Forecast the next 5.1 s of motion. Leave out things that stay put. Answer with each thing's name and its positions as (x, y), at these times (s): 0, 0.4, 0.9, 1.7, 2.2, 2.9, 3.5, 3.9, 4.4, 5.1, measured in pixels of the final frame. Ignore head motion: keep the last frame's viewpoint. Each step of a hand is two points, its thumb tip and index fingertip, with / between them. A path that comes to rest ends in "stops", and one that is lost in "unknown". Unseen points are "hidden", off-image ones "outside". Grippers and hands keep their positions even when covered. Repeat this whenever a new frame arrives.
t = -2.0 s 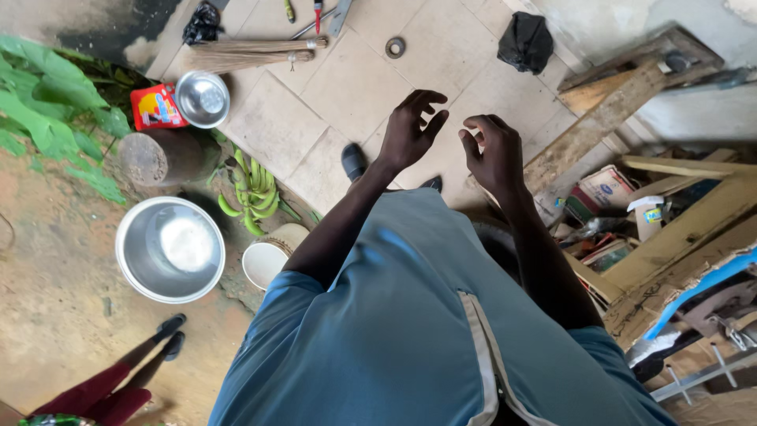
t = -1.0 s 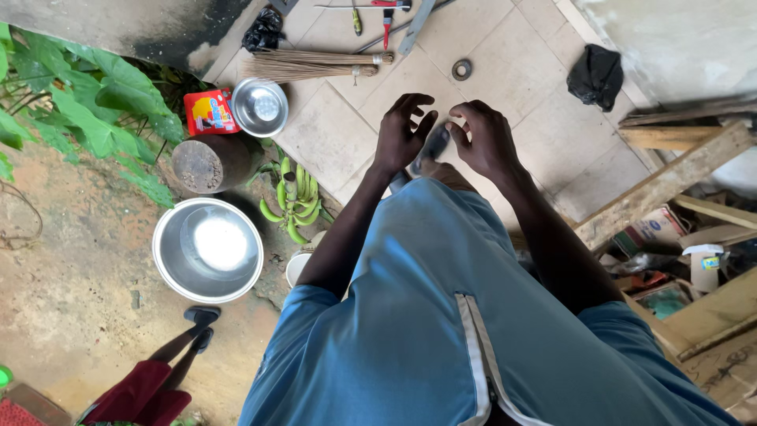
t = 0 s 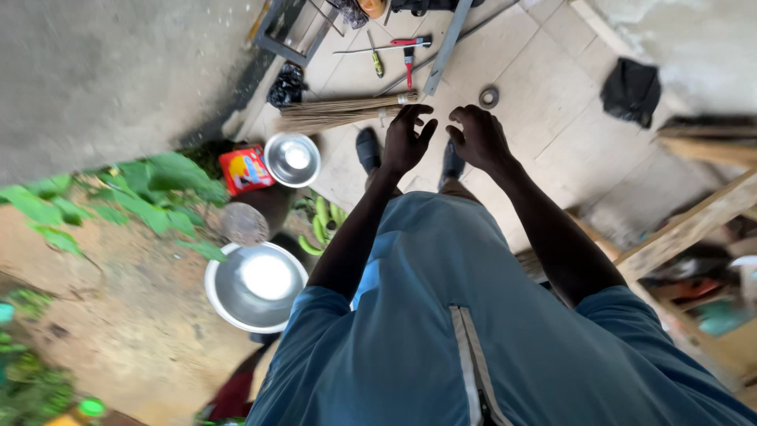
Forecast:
long flat grey metal bar: (451, 39) (451, 39) (451, 39) (435, 74) (458, 48) (508, 1) outside outside (621, 161) (693, 313)
left hand: (435, 122)/(431, 108) (416, 110)/(415, 98) (424, 115)/(423, 107) (423, 103)/(422, 98) (424, 104)/(423, 100) (441, 110)/(440, 103) (577, 66)/(572, 46) (501, 100)/(513, 79) (453, 165)/(464, 151) (522, 282)/(532, 280)
right hand: (449, 130)/(453, 117) (429, 122)/(435, 116) (439, 121)/(442, 120) (425, 81)/(441, 86) (434, 79)/(445, 87) (454, 130)/(465, 134) (496, 144)/(519, 146) (458, 136)/(508, 106) (471, 162)/(504, 153) (561, 317)/(588, 317)

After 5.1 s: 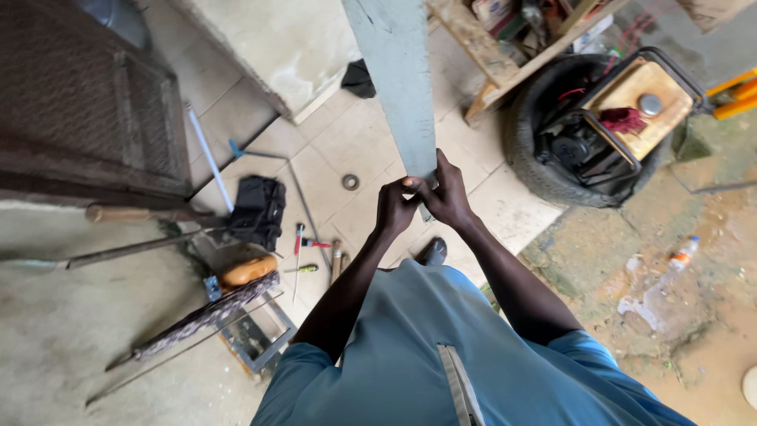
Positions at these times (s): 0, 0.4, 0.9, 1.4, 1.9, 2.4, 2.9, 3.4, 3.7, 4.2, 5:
long flat grey metal bar: (400, 83) (437, 52) outside outside outside outside outside outside outside outside outside
left hand: (423, 193)/(421, 184) (484, 159)/(480, 156) (527, 99)/(516, 102) (551, 16)/(547, 24) outside outside outside outside outside outside outside
right hand: (404, 180)/(418, 154) (486, 148)/(499, 130) (528, 116)/(552, 81) (536, 50)/(570, 13) outside outside outside outside outside outside outside

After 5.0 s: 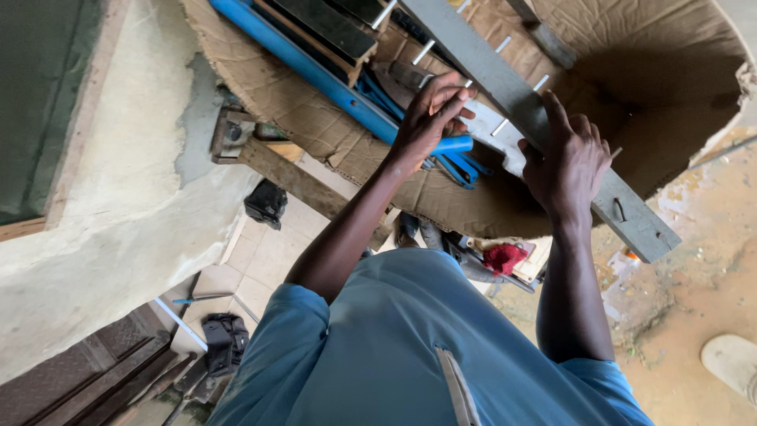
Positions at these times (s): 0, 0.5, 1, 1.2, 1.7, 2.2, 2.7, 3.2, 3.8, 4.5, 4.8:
long flat grey metal bar: (497, 80) (561, 147) (579, 160) (557, 139) (508, 73) (496, 54) (476, 56) (500, 80) stops
left hand: (460, 96)/(458, 77) (521, 108)/(517, 119) (551, 133)/(539, 147) (516, 104)/(509, 117) (483, 99)/(478, 100) (472, 99)/(466, 101) (469, 101)/(464, 107) (450, 108)/(447, 110) (361, 161)/(360, 157) (259, 263)/(267, 254) (264, 293)/(270, 284)
right hand: (522, 148)/(548, 95) (586, 215)/(617, 173) (619, 237)/(645, 200) (583, 192)/(606, 154) (529, 126)/(547, 78) (502, 90)/(520, 47) (495, 102)/(510, 75) (465, 122)/(484, 92) (375, 195)/(375, 170) (282, 279)/(269, 259) (285, 304)/(271, 286)

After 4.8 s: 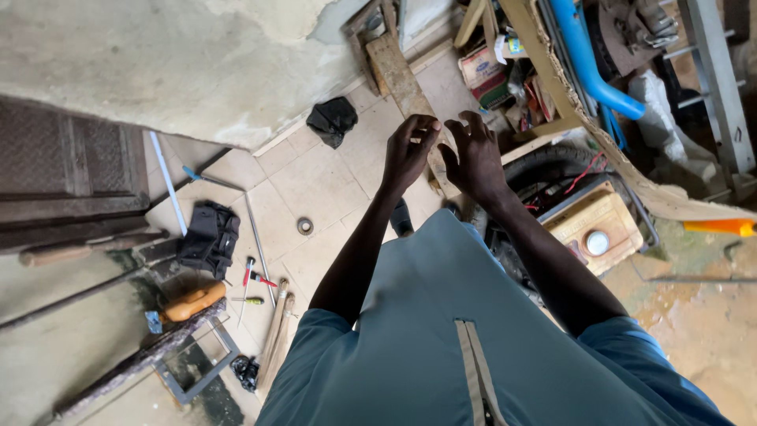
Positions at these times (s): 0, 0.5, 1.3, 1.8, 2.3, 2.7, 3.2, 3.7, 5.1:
thin rusty rebar rod: (148, 374) (148, 374) (148, 374) (148, 374) (148, 374) (148, 374) (148, 374) (148, 374) (145, 390)
left hand: (438, 124)/(435, 125) (405, 188)/(404, 187) (324, 330)/(325, 325) (275, 375)/(277, 370) (220, 365)/(223, 361) (177, 380)/(182, 375) outside outside outside
right hand: (442, 150)/(447, 122) (429, 203)/(421, 179) (349, 324)/(329, 317) (297, 373)/(279, 368) (250, 355)/(228, 353) (218, 359)/(199, 354) (155, 419)/(135, 421) outside outside

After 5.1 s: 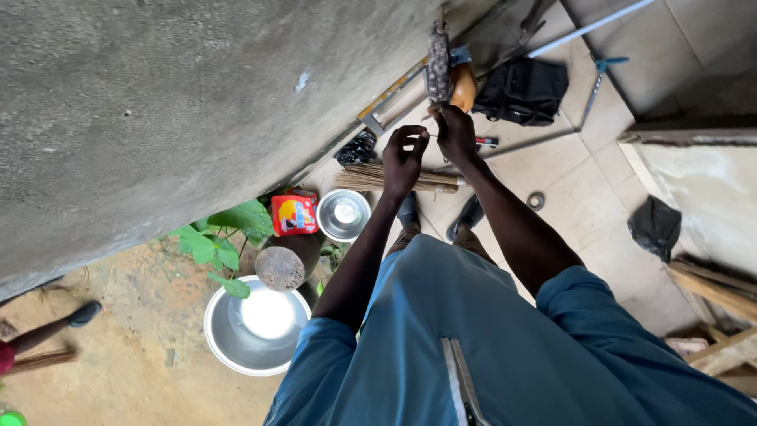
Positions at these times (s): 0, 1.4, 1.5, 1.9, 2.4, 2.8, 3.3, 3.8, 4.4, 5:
thin rusty rebar rod: (434, 111) (671, 363) (682, 390) outside outside outside outside outside outside outside
left hand: (426, 134)/(424, 130) (621, 332)/(615, 325) (636, 356)/(633, 348) (686, 409)/(696, 409) outside outside outside outside outside outside
right hand: (434, 113)/(432, 110) (691, 390)/(689, 390) (709, 415)/(707, 413) outside outside outside outside outside outside outside

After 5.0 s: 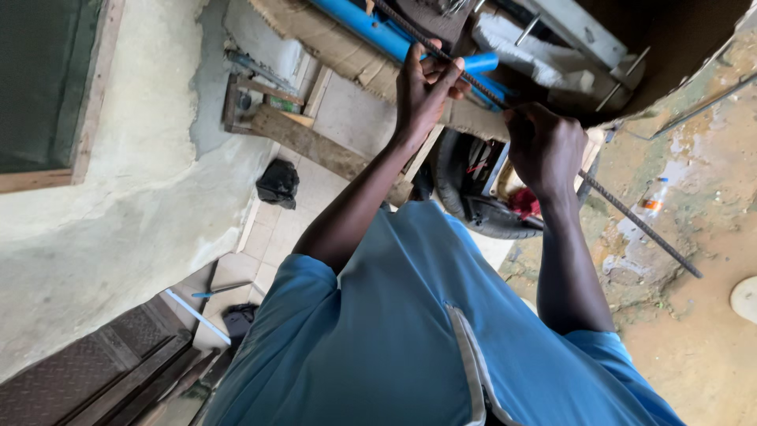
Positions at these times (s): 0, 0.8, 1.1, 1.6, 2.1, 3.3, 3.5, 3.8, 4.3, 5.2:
thin rusty rebar rod: (487, 93) (539, 45) (514, 5) outside outside outside outside outside outside hidden
left hand: (456, 60)/(442, 43) (507, 19)/(496, 16) (494, 21)/(483, 12) (474, 30)/(469, 20) (492, 24)/(489, 20) (456, 29)/(455, 30) (446, 37)/(446, 38) (419, 58)/(419, 54) (330, 157)/(328, 152) (301, 305)/(301, 304)
right hand: (511, 113)/(513, 111) (553, 51)/(553, 57) (513, 6)/(517, 13) outside/(531, 3) outside outside (457, 8)/(458, 13) (429, 80)/(426, 69) (348, 163)/(346, 158) (316, 304)/(315, 302)

